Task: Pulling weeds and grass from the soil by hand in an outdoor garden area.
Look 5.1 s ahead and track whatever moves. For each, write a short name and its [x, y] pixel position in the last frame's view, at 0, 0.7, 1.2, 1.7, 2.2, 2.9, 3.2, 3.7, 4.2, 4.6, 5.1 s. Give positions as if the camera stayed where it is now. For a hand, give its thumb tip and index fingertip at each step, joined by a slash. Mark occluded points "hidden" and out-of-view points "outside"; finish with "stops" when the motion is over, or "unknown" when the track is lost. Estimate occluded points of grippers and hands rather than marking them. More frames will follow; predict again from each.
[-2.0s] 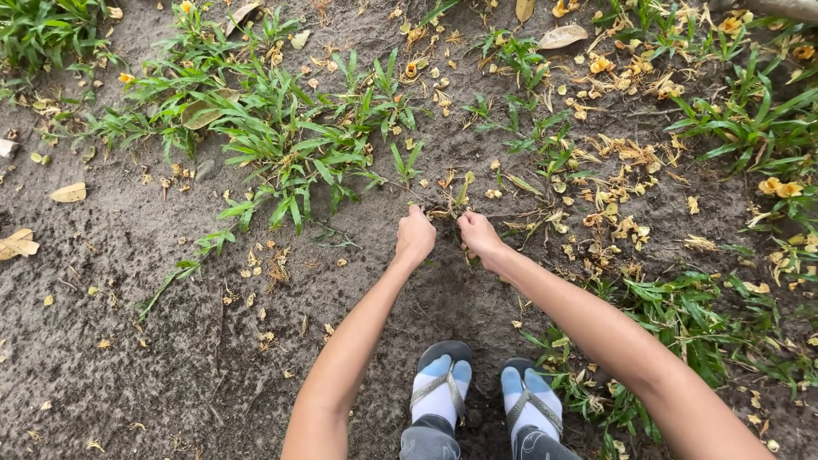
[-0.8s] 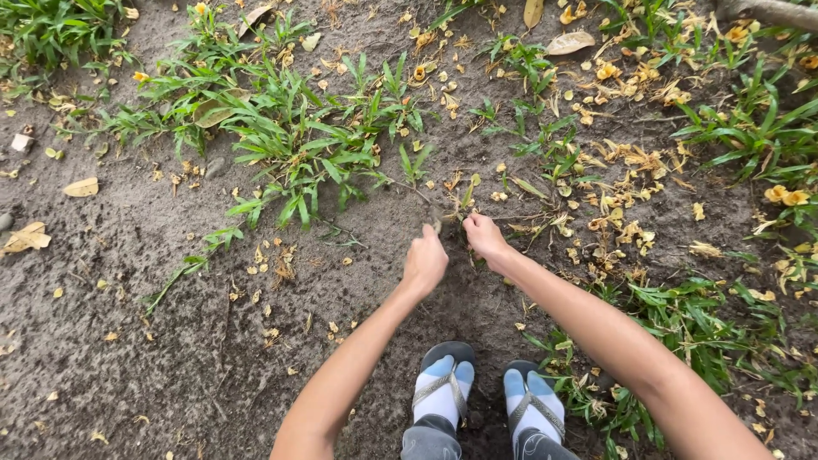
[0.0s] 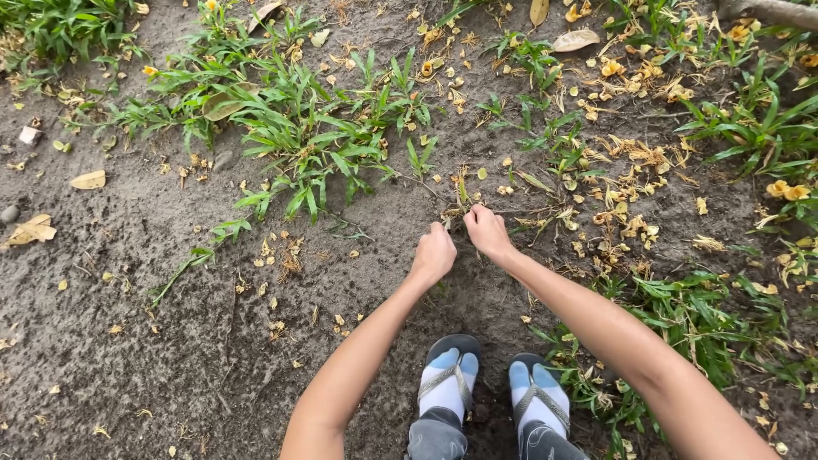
small weed tuft with roots: [456, 212] [460, 210] [466, 215] [512, 252] [616, 291] hidden hidden hidden hidden hidden hidden
left hand: [446, 233]/[443, 237] [461, 218]/[461, 224] [467, 210]/[465, 212] [522, 232]/[521, 235] [623, 265]/[617, 274] [631, 299]/[620, 284] [600, 287]/[599, 276] [546, 255]/[543, 251] [528, 222]/[532, 211] [537, 204]/[544, 199] [538, 207]/[545, 206]
right hand: [469, 215]/[469, 225] [468, 220]/[467, 229] [470, 218]/[469, 229] [523, 245]/[515, 254] [649, 286]/[636, 285] [659, 319]/[659, 321] [625, 292]/[626, 299] [600, 263]/[598, 263] [587, 211]/[574, 193] [572, 181]/[572, 177] [578, 205]/[567, 202]

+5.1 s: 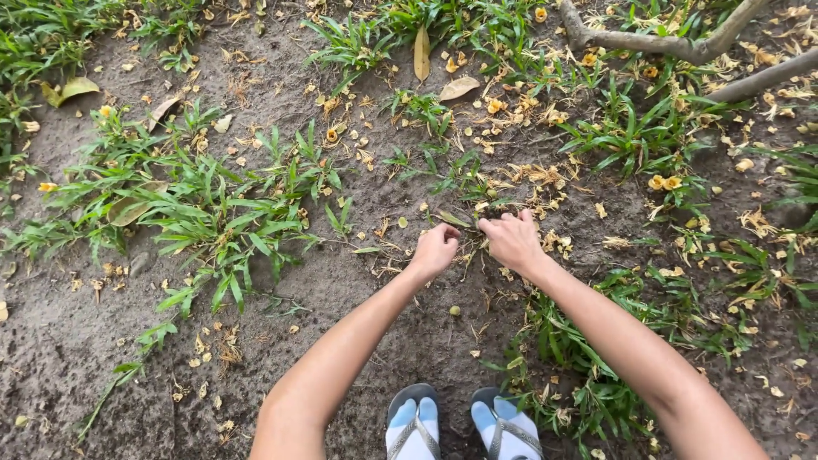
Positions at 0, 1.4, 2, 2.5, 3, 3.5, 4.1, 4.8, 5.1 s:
small leafy green weed: [468, 181] [468, 181] [465, 193] [488, 224] [487, 238] [496, 260] [500, 279] [570, 348] hidden
left hand: [457, 241]/[465, 238] [455, 222]/[460, 211] [472, 196]/[474, 197] [481, 217]/[483, 219] [476, 262]/[485, 253] [489, 287]/[496, 283] [488, 314]/[495, 301] [537, 298]/[537, 267] [528, 313]/[533, 291]
right hand: [494, 231]/[484, 230] [501, 222]/[495, 231] [538, 236]/[529, 241] [501, 222]/[490, 223] [494, 230]/[485, 230] [502, 257]/[492, 256] [505, 282]/[496, 282] [602, 285]/[587, 297] [591, 319]/[599, 300]

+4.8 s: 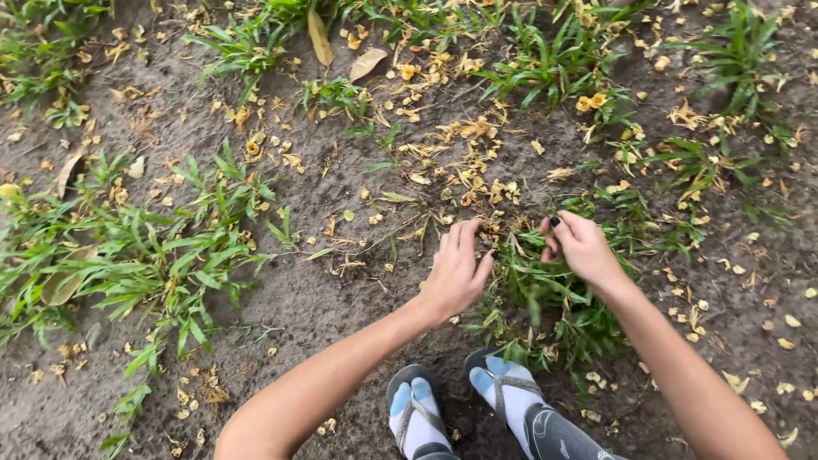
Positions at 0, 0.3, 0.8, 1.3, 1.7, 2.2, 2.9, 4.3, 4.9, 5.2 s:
left hand: [489, 255]/[482, 224] [488, 271]/[488, 248] [424, 285]/[420, 259] [325, 295]/[317, 278] [299, 270]/[294, 256] [224, 240]/[235, 237] [248, 178]/[255, 176] [243, 210]/[245, 215] stops
right hand: [550, 222]/[540, 239] [553, 257]/[556, 236] [470, 251]/[460, 237] [378, 246]/[364, 239] [357, 221]/[342, 215] [298, 176]/[276, 166] [325, 187]/[321, 184] [264, 193]/[270, 180] [275, 198]/[287, 205] [281, 194]/[292, 205]

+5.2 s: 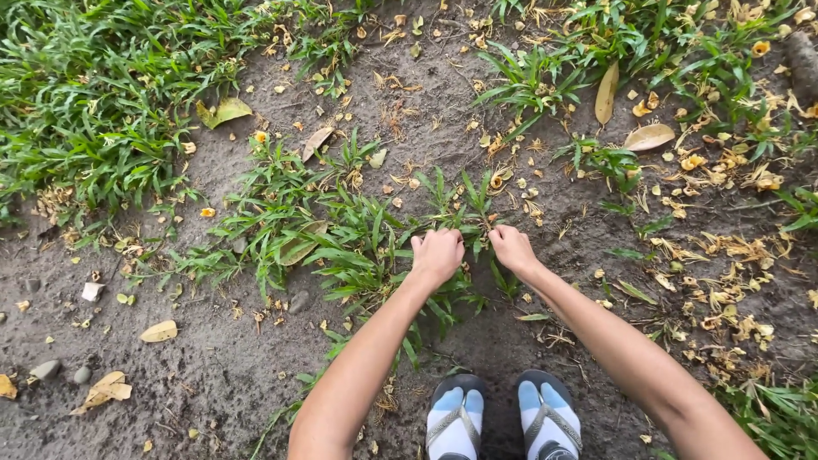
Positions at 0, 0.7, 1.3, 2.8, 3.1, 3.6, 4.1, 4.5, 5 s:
short green grass sprig: [498, 271] [501, 266] [509, 274] [511, 285] [508, 280] [495, 292] [510, 276] [516, 273] [507, 275]
long leafy grass runner: [337, 345] [337, 345] [337, 345] [337, 345] [337, 345] [337, 345] [363, 348] stops
left hand: [461, 246]/[460, 248] [457, 250]/[458, 251] [502, 293]/[508, 292] [489, 287]/[488, 279] [496, 294]/[495, 284] [490, 292]/[485, 284] [500, 278]/[498, 275] [509, 294]/[509, 293] [499, 304]/[501, 294]
right hand: [491, 233]/[492, 245] [488, 230]/[497, 236] [498, 238]/[502, 247] [517, 290]/[516, 300] [513, 289]/[509, 298] [508, 305]/[500, 302] [523, 282]/[515, 283] [521, 269]/[518, 281] [516, 277]/[505, 286]

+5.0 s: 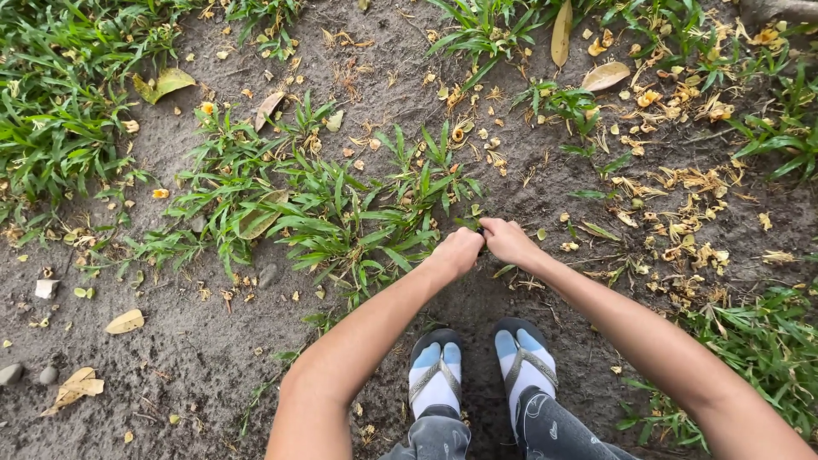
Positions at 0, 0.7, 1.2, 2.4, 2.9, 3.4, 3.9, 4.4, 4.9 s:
short green grass sprig: [478, 230] [500, 151] hidden hidden hidden hidden hidden hidden hidden
long leafy grass runner: [332, 317] [316, 314] [316, 314] [378, 294] [384, 309] [383, 319] [376, 312] [378, 309] [386, 315]
left hand: [473, 261]/[475, 251] [469, 255]/[471, 251] [461, 196]/[458, 194] [407, 222]/[420, 213] [430, 259]/[426, 272] [432, 265]/[425, 275] [430, 272]/[425, 279] [434, 269]/[422, 287] [478, 264]/[467, 264]
right hand: [487, 231]/[477, 241] [517, 170]/[509, 173] [477, 186]/[471, 191] [431, 265]/[444, 264] [442, 266]/[443, 274] [446, 272]/[447, 281] [448, 273]/[444, 283] [446, 261]/[445, 272] [492, 264]/[490, 264]

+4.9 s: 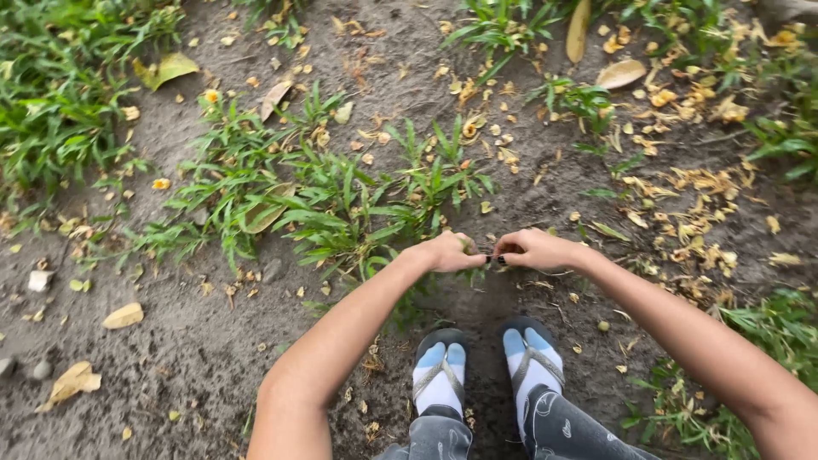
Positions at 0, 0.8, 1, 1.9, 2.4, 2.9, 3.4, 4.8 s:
long leafy grass runner: [403, 307] [366, 296] [366, 296] [366, 296] [366, 296] [366, 296] [366, 296] [354, 324]
thin dry grass stem: hidden [512, 256] [511, 257] [523, 261] [538, 261] [540, 280] [477, 195] [361, 248]
left hand: [488, 257]/[475, 258] [504, 252]/[503, 259] [504, 259]/[504, 265] [493, 252]/[494, 262] [495, 264]/[494, 273] [508, 282]/[504, 287] [449, 203]/[453, 213] [363, 277]/[368, 276]
right hand: [503, 258]/[500, 258] [527, 251]/[507, 252] [533, 256]/[502, 250] [587, 269]/[577, 264] [601, 251]/[609, 243] [612, 273]/[622, 273] [548, 209]/[531, 207] [396, 287]/[386, 296]

